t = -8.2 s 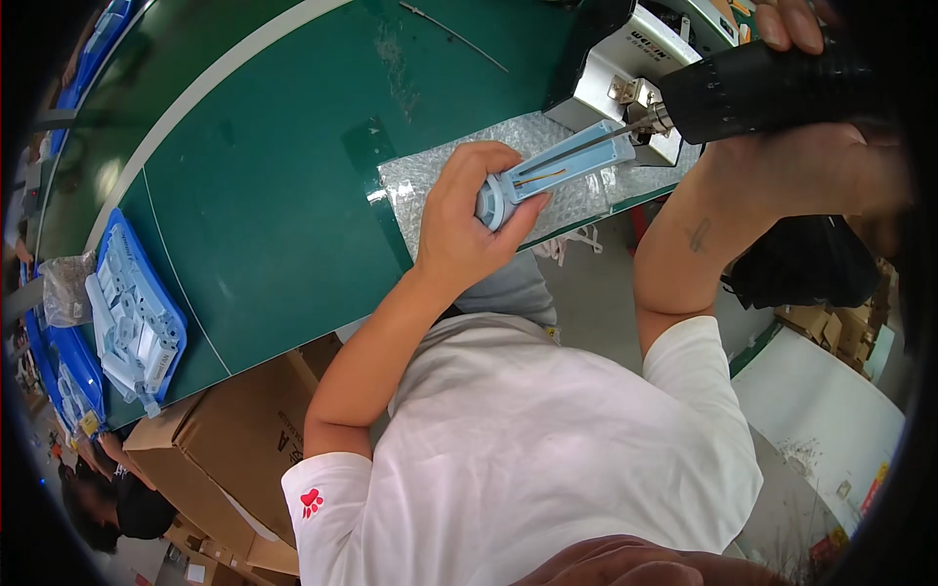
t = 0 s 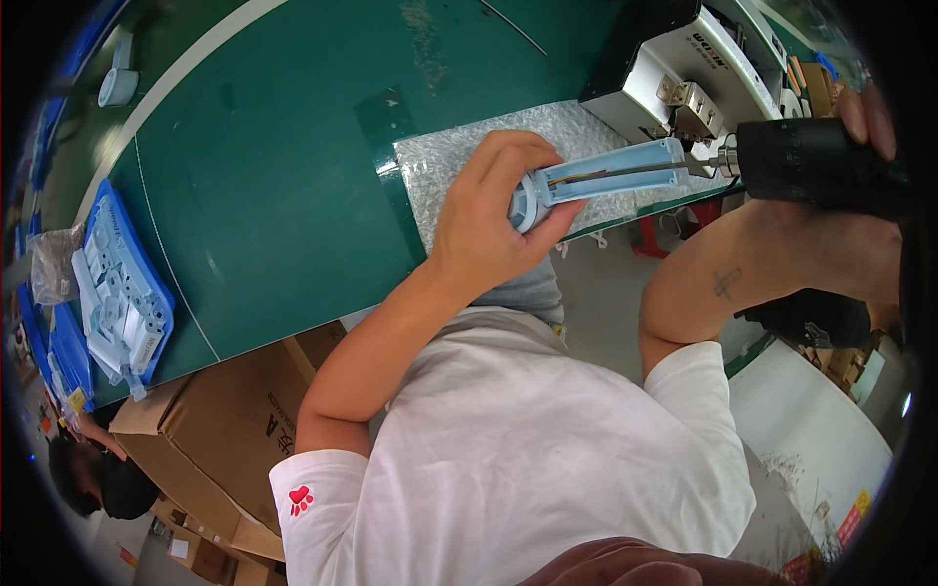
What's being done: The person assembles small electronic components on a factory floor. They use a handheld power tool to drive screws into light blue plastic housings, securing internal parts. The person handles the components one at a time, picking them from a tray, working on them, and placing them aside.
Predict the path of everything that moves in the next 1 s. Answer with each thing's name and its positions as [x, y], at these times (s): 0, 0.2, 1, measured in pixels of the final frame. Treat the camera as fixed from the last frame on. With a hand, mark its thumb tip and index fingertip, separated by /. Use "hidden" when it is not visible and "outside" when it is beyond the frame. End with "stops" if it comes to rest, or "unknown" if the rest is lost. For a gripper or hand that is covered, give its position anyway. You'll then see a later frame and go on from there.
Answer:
light blue plastic housing: [579, 180] [582, 185] outside
left hand: [570, 202]/[557, 162] [569, 205]/[558, 166] outside

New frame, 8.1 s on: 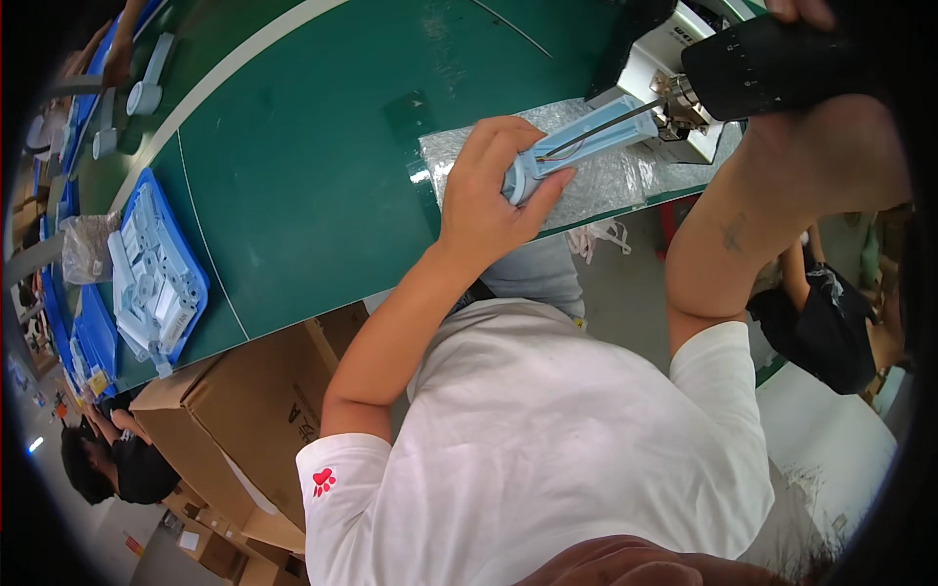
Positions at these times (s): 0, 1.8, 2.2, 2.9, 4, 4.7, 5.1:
black electric screwdriver: hidden hidden hidden [794, 124] [879, 182] [826, 132] [797, 145]
light blue plastic housing: [567, 149] [624, 148] [620, 148] [571, 156] [597, 148] [599, 147] [574, 164]
left hand: [558, 174]/[539, 143] [563, 183]/[548, 147] [560, 184]/[547, 147] [572, 187]/[554, 152] stops

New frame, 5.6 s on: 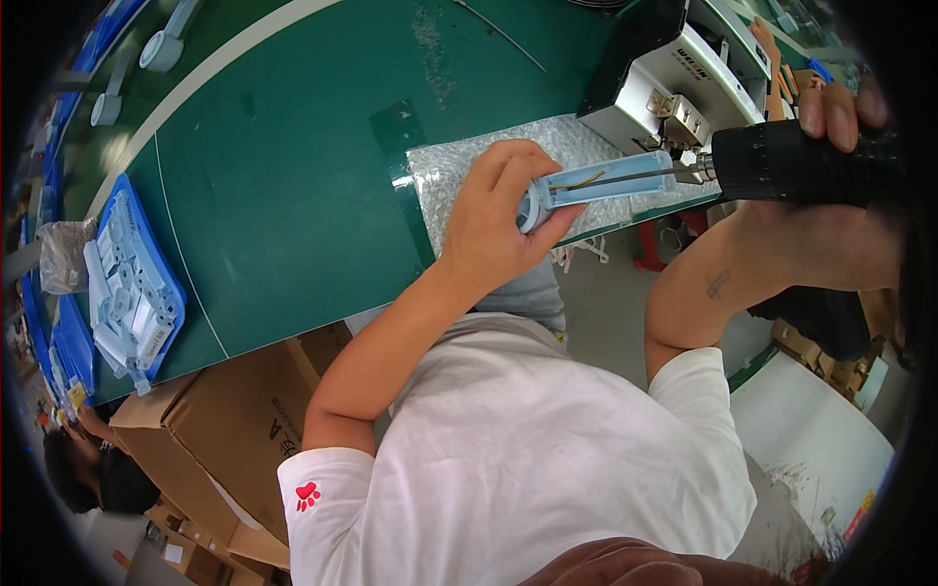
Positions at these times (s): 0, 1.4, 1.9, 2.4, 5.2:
black electric screwdriver: [791, 161] [833, 248] [841, 206] [843, 135] hidden
light blue plastic housing: [583, 185] hidden outside outside hidden
light blue plastic housing: [169, 38] [174, 39] [211, 14] [571, 170] [572, 169]
left hand: [569, 206]/[557, 170] outside [228, 10]/[220, 13] [546, 197]/[523, 163] [557, 211]/[539, 169]

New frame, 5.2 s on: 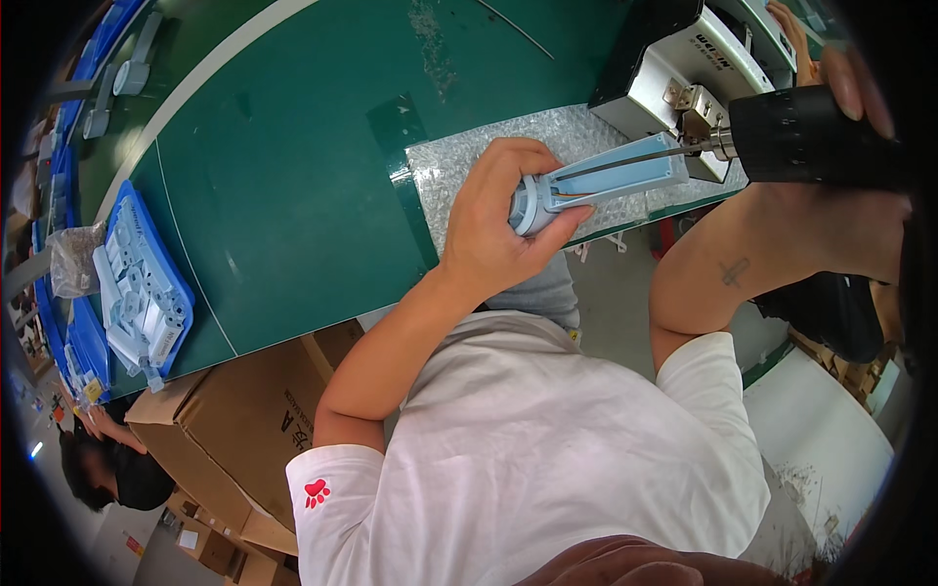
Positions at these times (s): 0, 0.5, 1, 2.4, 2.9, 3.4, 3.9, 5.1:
black electric screwdriver: hidden hidden [806, 147] [853, 200] [819, 136] [811, 146] [887, 263] [808, 133]
light blue plastic housing: [586, 182] [586, 182] [585, 180] [580, 157] [585, 161] [583, 164] [559, 151] [585, 168]
left hand: [572, 212]/[554, 168] [573, 212]/[555, 168] [573, 212]/[552, 167] [565, 183]/[546, 144] [571, 184]/[550, 146] [566, 187]/[546, 149] [558, 180]/[535, 141] [568, 190]/[545, 148]

